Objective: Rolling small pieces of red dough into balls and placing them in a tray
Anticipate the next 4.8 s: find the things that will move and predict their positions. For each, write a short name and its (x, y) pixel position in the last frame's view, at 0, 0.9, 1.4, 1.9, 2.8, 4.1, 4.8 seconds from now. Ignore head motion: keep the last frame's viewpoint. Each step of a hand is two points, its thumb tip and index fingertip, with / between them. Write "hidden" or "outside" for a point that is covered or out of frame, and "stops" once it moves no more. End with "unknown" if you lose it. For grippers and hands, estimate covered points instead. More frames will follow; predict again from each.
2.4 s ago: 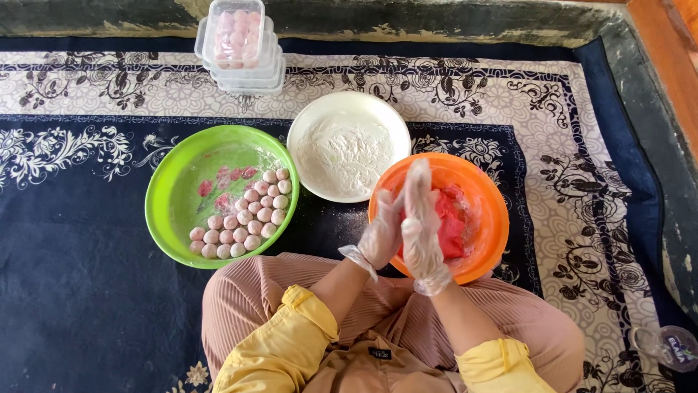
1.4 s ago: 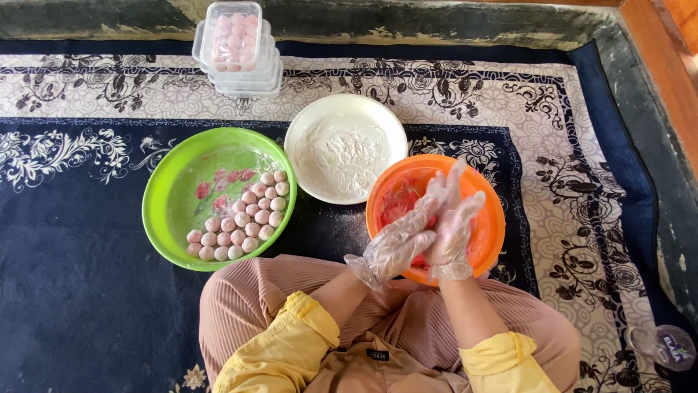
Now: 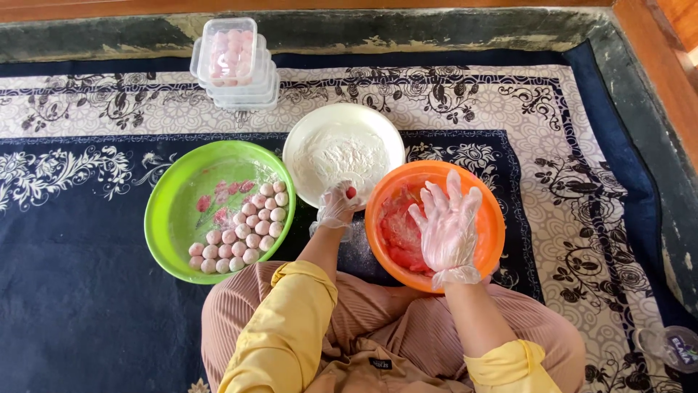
small red dough ball: (350, 192) (363, 190) (363, 190) (358, 184) (347, 172) (346, 163) hidden
left hand: (361, 196)/(352, 190) (351, 198)/(343, 181) (360, 187)/(364, 185) (354, 190)/(355, 192) (360, 181)/(352, 170) (355, 164)/(349, 154) (354, 162)/(349, 146)
right hand: (481, 195)/(453, 173) (465, 192)/(447, 172) (458, 193)/(445, 173) (450, 192)/(444, 172) (441, 190)/(434, 170) (427, 189)/(422, 170) (418, 185)/(413, 170)

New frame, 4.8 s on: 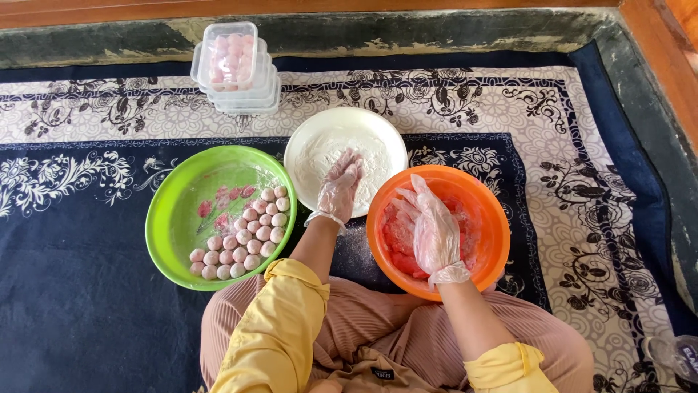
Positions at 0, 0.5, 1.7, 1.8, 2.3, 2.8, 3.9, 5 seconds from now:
left hand: (356, 167)/(350, 151) (378, 210)/(381, 178) (386, 200)/(392, 182) (395, 203)/(396, 184) (374, 193)/(392, 179) (355, 189)/(382, 170) (401, 203)/(409, 198) (409, 206)/(411, 205)
right hand: (421, 192)/(415, 175) (365, 233)/(373, 189) (374, 229)/(389, 182) (376, 224)/(391, 180) (380, 246)/(370, 219) (371, 228)/(376, 190) (384, 223)/(391, 211) (387, 215)/(398, 201)

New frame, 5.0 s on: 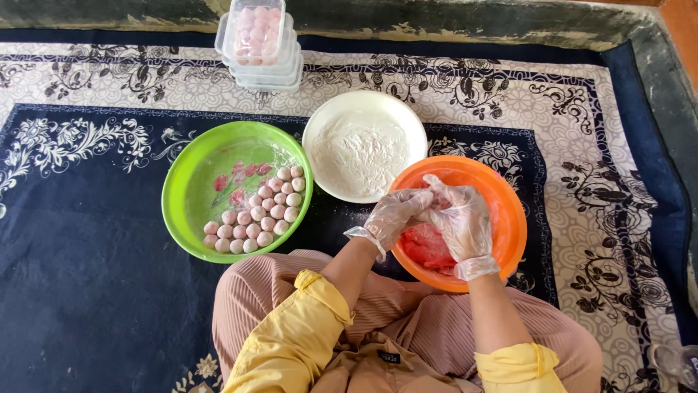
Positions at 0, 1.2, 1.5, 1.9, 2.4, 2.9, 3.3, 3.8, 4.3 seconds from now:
left hand: (434, 195)/(435, 195) (247, 202)/(247, 196) (257, 199)/(256, 189) (325, 195)/(332, 189) (445, 221)/(438, 207) (438, 223)/(425, 219) (442, 233)/(435, 220) (437, 235)/(431, 236) (429, 232)/(429, 228)
right hand: (411, 202)/(423, 189) (429, 197)/(441, 182) (465, 188)/(473, 179) (454, 216)/(462, 207) (442, 218)/(448, 202) (447, 202)/(455, 217) (446, 218)/(446, 207) (444, 202)/(461, 216) (451, 216)/(450, 205)

